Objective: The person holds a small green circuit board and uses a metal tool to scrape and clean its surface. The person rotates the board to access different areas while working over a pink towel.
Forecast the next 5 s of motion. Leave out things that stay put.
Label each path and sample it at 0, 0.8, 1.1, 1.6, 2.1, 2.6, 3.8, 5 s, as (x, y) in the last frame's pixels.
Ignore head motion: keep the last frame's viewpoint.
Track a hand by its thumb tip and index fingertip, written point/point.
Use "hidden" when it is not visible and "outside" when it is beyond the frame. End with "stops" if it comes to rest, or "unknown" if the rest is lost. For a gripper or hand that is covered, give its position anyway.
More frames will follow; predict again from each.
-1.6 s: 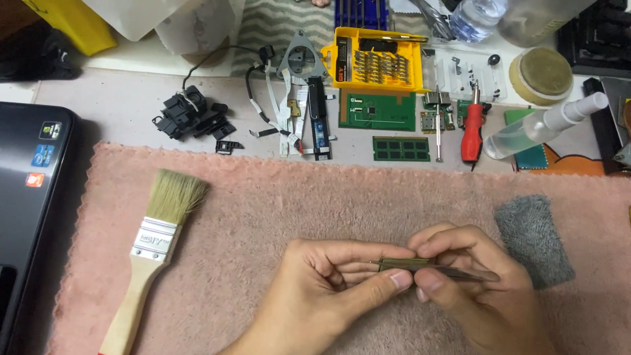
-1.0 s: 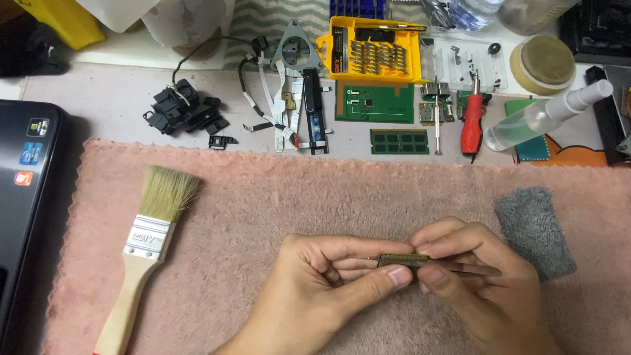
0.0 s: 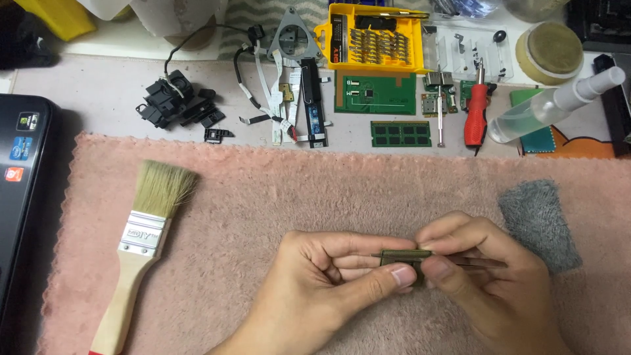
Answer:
small square green processor board: (406, 260) (405, 260) (405, 261) (406, 262) (411, 276) (411, 278) (409, 277) (400, 267)
metal tweezers: (451, 260) (449, 259) (449, 260) (450, 260) (452, 266) (463, 267) (471, 269) (493, 255)
right hand: (431, 266)/(428, 256) (428, 264)/(424, 257) (428, 264)/(426, 257) (431, 263)/(426, 254) (422, 262)/(425, 259) (433, 262)/(440, 261) (451, 262)/(454, 240) (466, 255)/(460, 248)

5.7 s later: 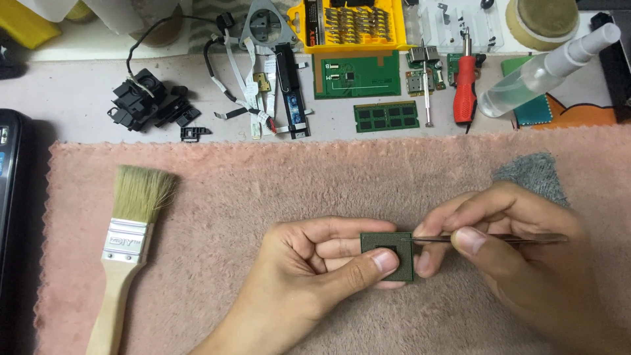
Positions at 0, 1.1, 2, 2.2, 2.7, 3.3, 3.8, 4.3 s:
metal tweezers: (487, 239) (487, 233) (483, 230) (483, 229) (483, 230) (483, 230) (482, 231) (444, 250)
left hand: (389, 266)/(397, 233) (387, 260)/(396, 229) (385, 257)/(394, 226) (385, 260)/(394, 226) (384, 258)/(393, 226) (384, 258)/(393, 226) (387, 260)/(395, 229) (397, 276)/(404, 240)
right hand: (457, 240)/(450, 233) (459, 235)/(438, 232) (458, 226)/(437, 233) (458, 230)/(440, 231) (459, 228)/(441, 234) (458, 228)/(439, 234) (454, 234)/(434, 236) (412, 255)/(390, 207)

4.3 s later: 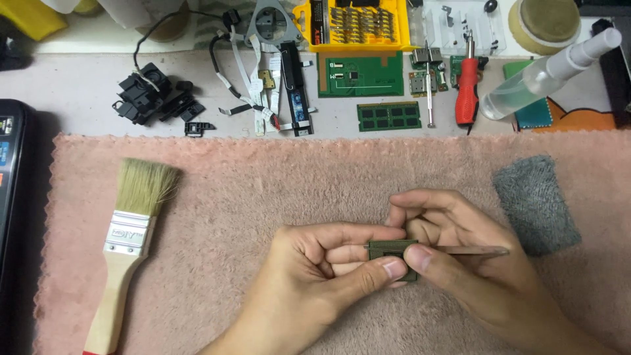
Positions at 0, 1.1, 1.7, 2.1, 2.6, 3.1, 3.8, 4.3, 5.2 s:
small square green processor board: (392, 256) (393, 254) (386, 264) (387, 263) (382, 284) (377, 289) (371, 268) (376, 281) (370, 288)
left hand: (397, 273)/(405, 238) (395, 277)/(405, 243) (396, 282)/(404, 258) (396, 279)/(404, 257) (397, 292)/(411, 268) (402, 298)/(412, 271) (397, 283)/(411, 241) (398, 290)/(412, 254) (391, 293)/(409, 264)
right hand: (412, 253)/(391, 206) (420, 263)/(404, 228) (416, 266)/(399, 233) (416, 268)/(395, 231) (413, 271)/(393, 233) (404, 278)/(385, 252) (398, 277)/(385, 265) (392, 276)/(369, 255) (399, 266)/(386, 261)

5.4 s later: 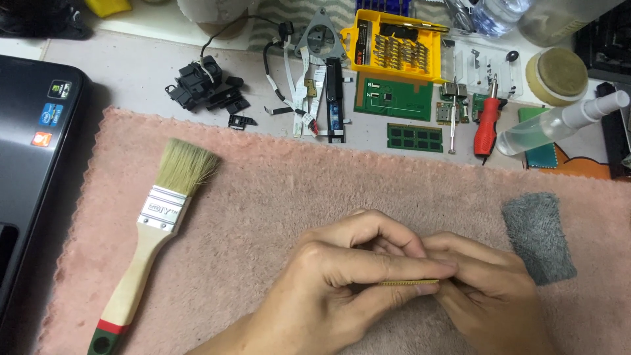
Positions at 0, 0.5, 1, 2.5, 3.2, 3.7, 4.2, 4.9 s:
small square green processor board: (408, 283) (408, 281) (408, 280) (417, 265) (415, 263) (413, 261) (411, 258) (406, 252)
metal tweezers: hidden hidden hidden (469, 266) (464, 261) (473, 258) (493, 254) (499, 248)
left hand: (428, 290)/(448, 263) (429, 292)/(451, 259) (428, 290)/(451, 258) (423, 271)/(430, 259) (420, 269)/(430, 250) (416, 266)/(429, 247) (415, 262)/(428, 246) (409, 254)/(420, 238)
right hand: (415, 274)/(401, 266) (420, 282)/(406, 272) (415, 277)/(406, 273) (440, 278)/(444, 254) (439, 264)/(450, 264) (447, 260)/(461, 263) (466, 255)/(482, 258) (478, 247)/(492, 252)

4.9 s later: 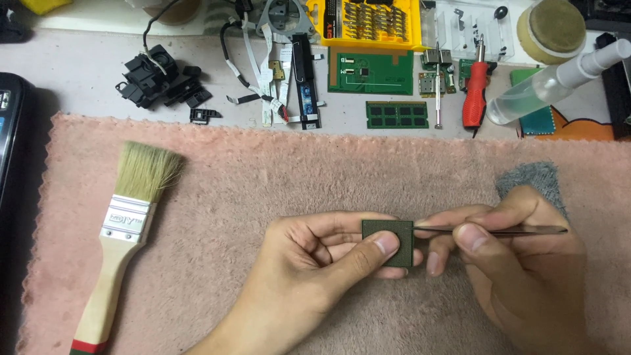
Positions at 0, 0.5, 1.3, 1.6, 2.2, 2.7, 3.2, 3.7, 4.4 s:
small square green processor board: (387, 243) (387, 242) (386, 241) (384, 240) (393, 248) (398, 250) (396, 255) (382, 267) (397, 286)
metal tweezers: (490, 229) (489, 228) (486, 225) (484, 225) (457, 237) (450, 243) (457, 246) hidden hidden
left hand: (389, 245)/(403, 226) (389, 244)/(403, 225) (389, 243)/(405, 226) (387, 242)/(402, 223) (402, 264)/(413, 234) (405, 274)/(421, 241) (403, 258)/(417, 233) (406, 277)/(417, 248) (403, 291)/(422, 267)
right hand: (467, 230)/(482, 234) (471, 225)/(487, 232) (467, 223)/(479, 232) (466, 222)/(479, 229) (431, 248)/(441, 241) (421, 256)/(436, 249) (432, 255)/(427, 246) (416, 267)/(412, 231) (402, 267)/(393, 253)

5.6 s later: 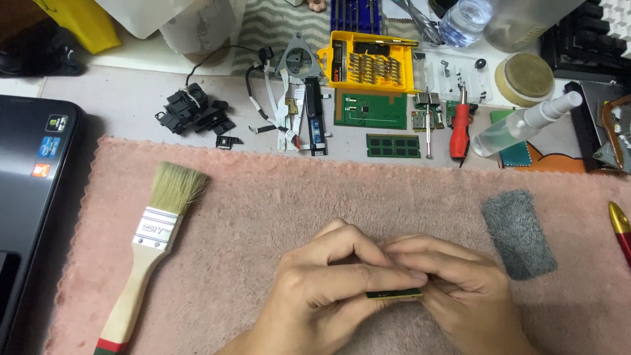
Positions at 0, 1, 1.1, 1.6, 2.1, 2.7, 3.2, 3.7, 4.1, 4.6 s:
small square green processor board: (393, 294) (385, 253) (390, 255) (394, 265) (389, 263) (381, 258) stops
metal tweezers: hidden (437, 260) (438, 260) (437, 255) (445, 251) (458, 246) (461, 242) (459, 240) stops
left hand: (402, 295)/(418, 278) (400, 266)/(400, 246) (402, 273)/(405, 250) (397, 279)/(400, 248) (395, 273)/(399, 244) (386, 266)/(393, 240) stops
right hand: (399, 274)/(386, 265) (420, 270)/(419, 253) (428, 274)/(436, 259) (420, 263)/(431, 261) (432, 260)/(443, 254) (444, 249)/(456, 247) (450, 248)/(462, 244) (451, 244)/(463, 241) stops

